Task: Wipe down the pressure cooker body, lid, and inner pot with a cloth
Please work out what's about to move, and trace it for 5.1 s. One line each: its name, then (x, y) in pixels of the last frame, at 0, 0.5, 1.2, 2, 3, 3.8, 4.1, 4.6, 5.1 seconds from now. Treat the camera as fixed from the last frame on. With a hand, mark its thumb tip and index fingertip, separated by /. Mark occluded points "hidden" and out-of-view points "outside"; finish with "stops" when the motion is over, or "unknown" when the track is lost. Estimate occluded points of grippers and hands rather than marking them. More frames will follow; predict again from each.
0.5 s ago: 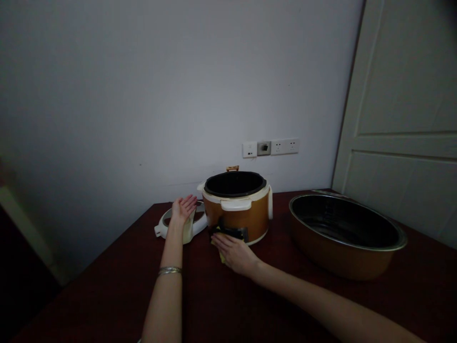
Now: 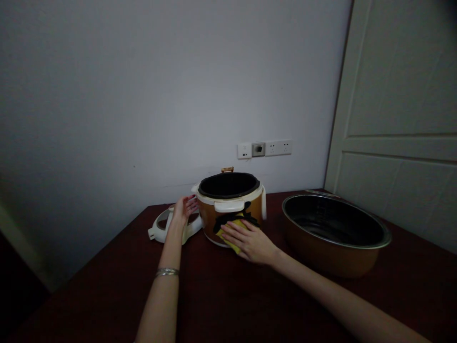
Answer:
yellow and black cloth: (235, 228) (250, 223) (249, 222) (248, 226) (220, 233) (221, 221) (207, 207) (237, 223) (255, 219)
right hand: (237, 249)/(222, 235) (257, 243)/(241, 227) (252, 244)/(238, 226) (250, 249)/(237, 229) (217, 251)/(210, 246) (220, 237)/(207, 231) (201, 223)/(194, 212) (241, 239)/(223, 230) (249, 236)/(253, 215)

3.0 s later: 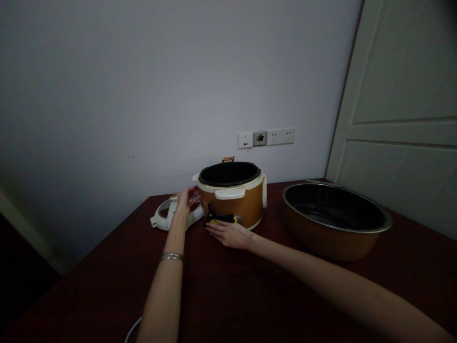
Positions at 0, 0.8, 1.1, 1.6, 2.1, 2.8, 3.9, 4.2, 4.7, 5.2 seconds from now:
yellow and black cloth: (220, 221) (221, 209) (207, 195) (237, 211) (255, 207) (261, 210) (249, 164) (261, 170) (268, 169) (278, 172)
left hand: (193, 190)/(195, 188) (194, 191)/(195, 188) (193, 191)/(194, 188) (192, 192)/(195, 189) (194, 192)/(194, 189) (191, 187)/(194, 185) (189, 178)/(192, 181) (190, 174)/(192, 181) (195, 169)/(197, 176) unknown
right hand: (218, 238)/(210, 233) (220, 224)/(207, 219) (201, 211)/(194, 201) (241, 226)/(223, 217) (248, 224)/(254, 202) (259, 219)/(265, 199) (242, 159)/(244, 160) (240, 162)/(242, 164) (247, 160)/(252, 167) (255, 159)/(258, 167)

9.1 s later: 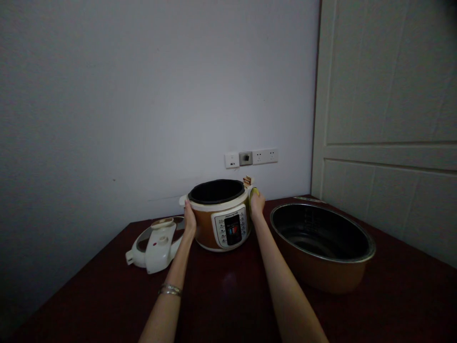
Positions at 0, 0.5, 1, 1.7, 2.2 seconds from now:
yellow and black cloth: hidden (250, 194) (247, 200) (241, 212) (233, 229)

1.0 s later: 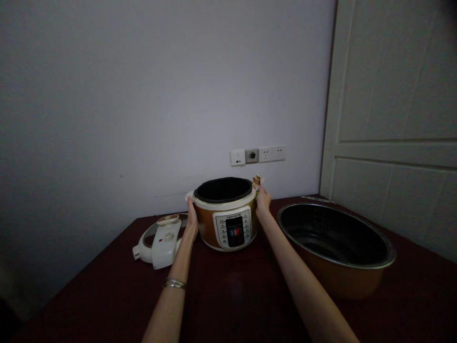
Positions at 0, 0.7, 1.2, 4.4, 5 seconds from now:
yellow and black cloth: (254, 198) (248, 211) (239, 228) (245, 244) (246, 232)
right hand: (258, 186)/(254, 184) (238, 231)/(224, 222) (234, 250)/(220, 245) (233, 268)/(228, 265) (252, 236)/(237, 229)

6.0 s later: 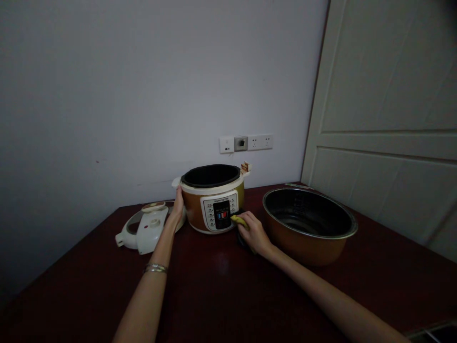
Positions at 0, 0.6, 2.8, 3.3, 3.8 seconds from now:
yellow and black cloth: (239, 224) (243, 224) (243, 206) (244, 216) (244, 222)
right hand: (240, 224)/(235, 220) (241, 212)/(238, 211) (240, 197)/(239, 197) (241, 207)/(239, 206) (241, 210)/(239, 209)

